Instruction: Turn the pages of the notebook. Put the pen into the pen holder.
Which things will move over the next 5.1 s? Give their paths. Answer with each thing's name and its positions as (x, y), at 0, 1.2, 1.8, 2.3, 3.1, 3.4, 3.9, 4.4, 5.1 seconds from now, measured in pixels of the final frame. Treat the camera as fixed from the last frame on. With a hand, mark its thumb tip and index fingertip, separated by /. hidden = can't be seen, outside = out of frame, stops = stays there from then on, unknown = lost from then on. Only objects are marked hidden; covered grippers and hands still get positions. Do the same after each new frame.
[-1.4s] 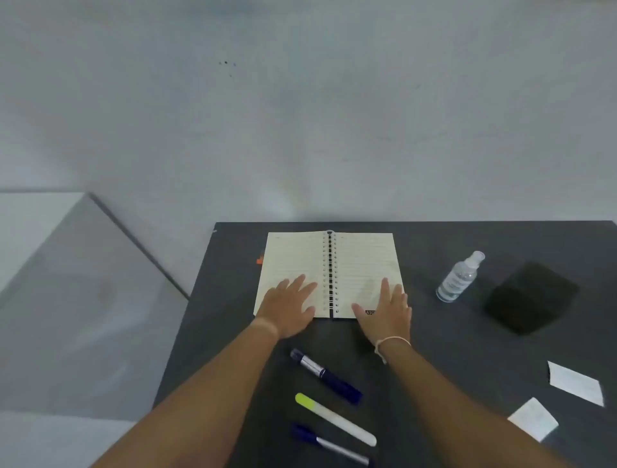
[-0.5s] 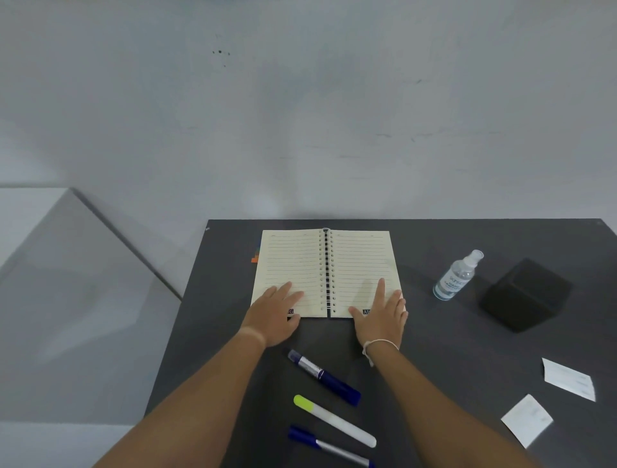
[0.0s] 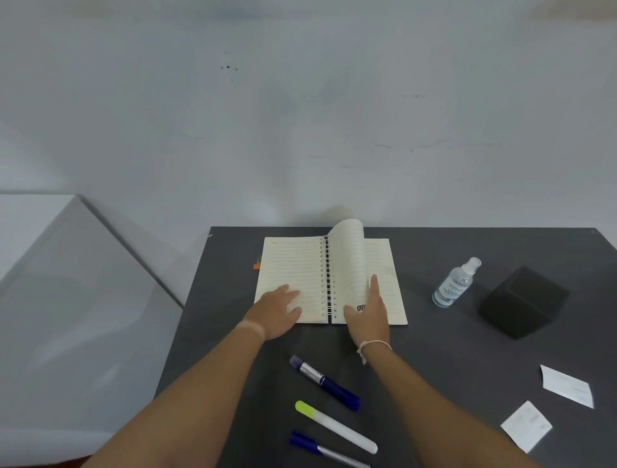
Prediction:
thick dark blue marker: (325, 382) (325, 382) (325, 382) (325, 382) (325, 382) (325, 382) (307, 371) (327, 387) (349, 420)
left hand: (299, 306)/(298, 288) (282, 266)/(284, 248) (269, 288)/(272, 257) (299, 304)/(299, 275) (307, 306)/(318, 284) (296, 321)/(304, 297) (280, 360)/(286, 331) (261, 405)/(261, 371) outside
right hand: (347, 306)/(374, 274) (330, 267)/(315, 274) (329, 286)/(329, 283) (333, 295)/(339, 279) (343, 302)/(347, 281) (346, 315)/(349, 294) (315, 365)/(320, 353) (332, 389)/(337, 387) (353, 431)/(350, 419)

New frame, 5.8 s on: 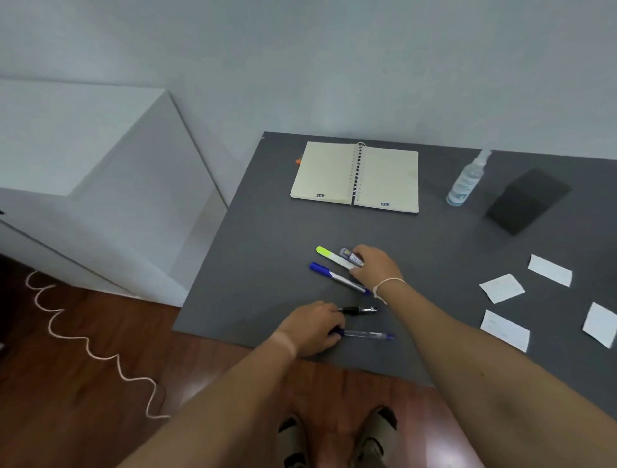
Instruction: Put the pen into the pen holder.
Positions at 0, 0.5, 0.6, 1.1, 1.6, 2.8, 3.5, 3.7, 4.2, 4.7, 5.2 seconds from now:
thick dark blue marker: (353, 258) (360, 252) (366, 251) (398, 245) (446, 256) (606, 177) (571, 188) (553, 192) (552, 198) stops
white highlighter with yellow cap: (337, 259) (350, 241) (360, 236) (399, 233) (447, 222) outside (584, 175) (578, 177) (548, 193) stops
black pen: (351, 311) (345, 311) (349, 310) (352, 301) (384, 235) (545, 126) (545, 132) (534, 150) (540, 167) stops
blue ballpoint pen: (361, 334) (347, 308) (345, 303) (355, 296) (372, 228) (543, 150) (544, 142) (535, 182) (526, 172) stops
left hand: (338, 330)/(340, 325) (323, 308)/(323, 306) (326, 309)/(324, 303) (335, 303)/(332, 302) (361, 251)/(370, 248) (550, 149)/(564, 145) (552, 149)/(556, 145) (546, 152)/(549, 148) (545, 135)/(548, 127) (460, 141)/(464, 134) (327, 214)/(330, 206)
right hand: (356, 267)/(353, 259) (361, 263)/(364, 260) (367, 260)/(372, 260) (394, 256)/(391, 258) (434, 235)/(434, 239) (606, 153)/(600, 161) (564, 173)/(576, 185) (563, 173)/(566, 183) (586, 158)/(584, 165) (498, 163)/(496, 167) (364, 261)/(368, 256)

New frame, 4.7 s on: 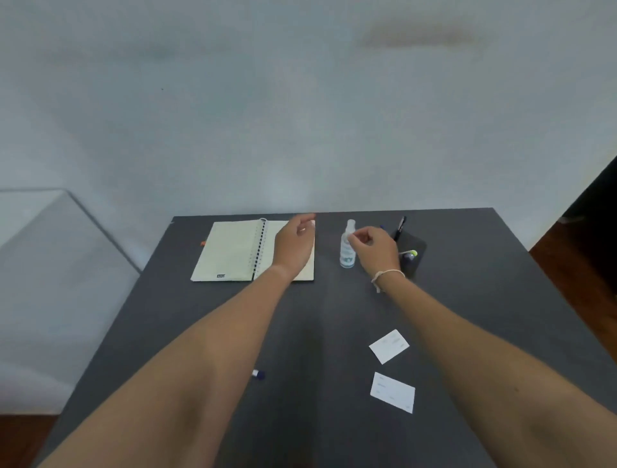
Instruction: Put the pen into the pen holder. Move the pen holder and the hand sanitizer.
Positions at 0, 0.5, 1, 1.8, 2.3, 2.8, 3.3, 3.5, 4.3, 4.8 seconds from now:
thick dark blue marker: (408, 258) (408, 258) (408, 258) (408, 258) (408, 258) (408, 258) (407, 258) (407, 258) (407, 258) (419, 250)
white marker with blue cap: (256, 373) (256, 373) (249, 352) (396, 258) (419, 228) (409, 241) (393, 237) (393, 237) (397, 237) (398, 231)
black pen: (399, 229) (399, 229) (399, 229) (399, 229) (399, 229) (399, 229) (399, 229) (399, 229) (404, 222) (402, 216)
left hand: (310, 224)/(316, 216) (208, 302)/(214, 292) (195, 328)/(201, 318) (312, 312)/(317, 299) (342, 317)/(341, 298) (341, 321)/(340, 301) (341, 321)/(340, 301) (341, 319)/(341, 300) (385, 268)/(379, 244) (388, 256)/(390, 240)
right hand: (349, 236)/(350, 240) (253, 343)/(260, 336) (261, 357)/(262, 354) (402, 254)/(403, 251) (422, 218)/(424, 218) (409, 236)/(409, 235) (406, 240)/(410, 234) (403, 245)/(415, 233) (401, 270)/(429, 251) (410, 264)/(424, 246)

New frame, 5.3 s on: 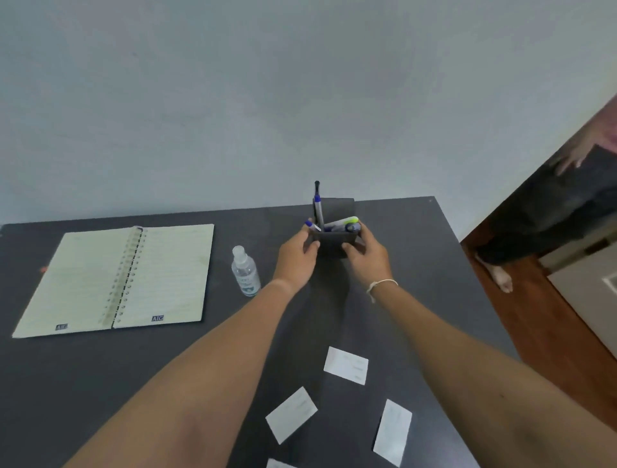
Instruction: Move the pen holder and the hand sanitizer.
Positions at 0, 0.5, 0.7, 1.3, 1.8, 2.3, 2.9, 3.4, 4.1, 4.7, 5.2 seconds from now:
thick dark blue marker: (351, 228) (352, 198) (348, 198) stops
white highlighter with yellow cap: (342, 223) (343, 196) stops
white marker with blue cap: (319, 212) (322, 186) (320, 187) stops
black pen: (317, 189) (319, 167) stops
blue ballpoint pen: (312, 226) (316, 197) (314, 197) stops
black pen holder: (334, 231) (335, 202) stops
hand sanitizer bottle: (245, 272) (245, 272) (245, 272) (245, 272) (245, 272) (244, 273) (298, 247) (371, 231) (375, 197) (368, 195) (367, 197)
left hand: (316, 243)/(318, 229) (319, 215)/(318, 203) (317, 214)/(315, 203) (308, 234)/(300, 218) (266, 317)/(268, 305) (220, 344)/(220, 320) (261, 318)/(265, 295) (321, 296)/(322, 273) (329, 279)/(325, 258) stops
right hand: (345, 247)/(350, 221) (346, 217)/(348, 195) (343, 217)/(346, 195) (342, 227)/(354, 207) (289, 267)/(297, 248) (236, 274)/(247, 256) (298, 237)/(305, 231) (377, 213)/(377, 213) (374, 188)/(376, 183) (370, 190)/(370, 182) (375, 193)/(381, 177)

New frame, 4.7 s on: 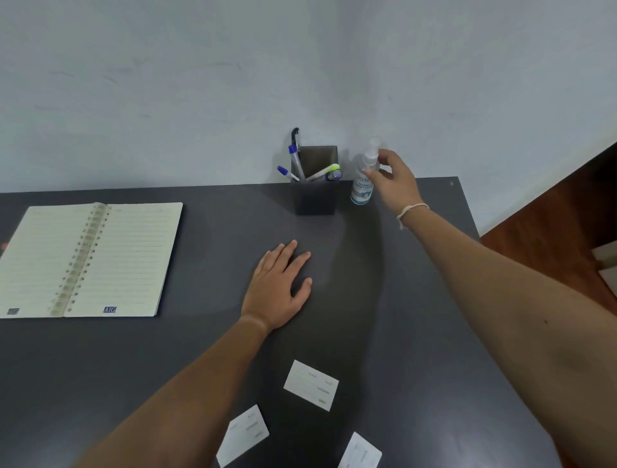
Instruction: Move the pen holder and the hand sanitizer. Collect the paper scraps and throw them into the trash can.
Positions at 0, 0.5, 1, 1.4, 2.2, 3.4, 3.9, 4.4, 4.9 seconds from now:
white paper scrap: (311, 385) (311, 385) (311, 385) (311, 385) (306, 386) (295, 402) (278, 390) (268, 391) (262, 405)
white paper scrap: (242, 434) (242, 434) (242, 434) (242, 434) (248, 424) (231, 412) (222, 403) (251, 405) (256, 417)
left hand: (307, 277)/(306, 250) (307, 277)/(306, 250) (299, 311)/(298, 283) (274, 369)/(273, 333) (242, 440)/(246, 402) (216, 421)/(226, 390) (197, 411)/(211, 368) (225, 412)/(239, 376) (230, 429)/(241, 390)
right hand: (366, 169)/(369, 158) (371, 173)/(383, 152) (366, 261)/(374, 238) (331, 345)/(337, 317) (310, 410)/(317, 372) (303, 427)/(308, 423) (298, 403)/(282, 383) (294, 400)/(282, 379) (286, 413)/(283, 387)

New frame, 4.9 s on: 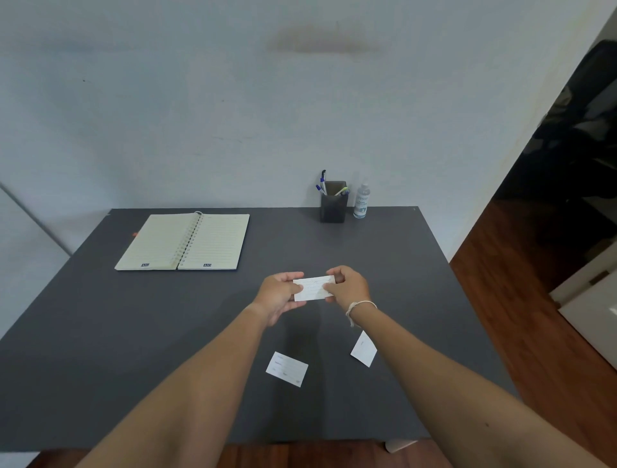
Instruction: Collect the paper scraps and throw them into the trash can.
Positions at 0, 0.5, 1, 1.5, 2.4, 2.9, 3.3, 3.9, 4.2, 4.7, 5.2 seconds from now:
white paper scrap: (314, 289) (319, 309) (325, 324) (318, 327) (312, 317) (317, 311) (320, 311) (312, 314) (298, 318) (274, 327) (282, 325)
white paper scrap: (312, 290) (319, 310) (325, 325) (318, 328) (312, 318) (315, 312) (318, 312) (310, 315) (297, 319) (274, 328) (282, 326)
white paper scrap: (364, 349) (364, 349) (363, 348) (358, 344) (339, 316) (333, 313) (333, 310) (320, 311) (303, 315) (278, 324) (285, 321)
white paper scrap: (287, 369) (287, 369) (287, 369) (287, 369) (287, 369) (287, 369) (287, 369) (287, 369) (287, 369) (284, 366) (299, 358)
left hand: (300, 290)/(304, 278) (302, 312)/(312, 300) (308, 328)/(318, 314) (301, 332)/(309, 317) (296, 322)/(305, 308) (301, 316)/(309, 301) (307, 314)/(315, 300) (300, 315)/(302, 306) (285, 319)/(289, 311) (258, 332)/(263, 322) (265, 328)/(271, 318)
right hand: (329, 287)/(326, 276) (358, 341)/(366, 319) (365, 347)/(373, 332) (359, 346)/(364, 324) (349, 310)/(343, 305) (342, 306)/(341, 306) (338, 304)/(339, 299) (321, 304)/(324, 301) (306, 307)/(313, 304) (284, 383)/(289, 354) (308, 357)/(306, 353)

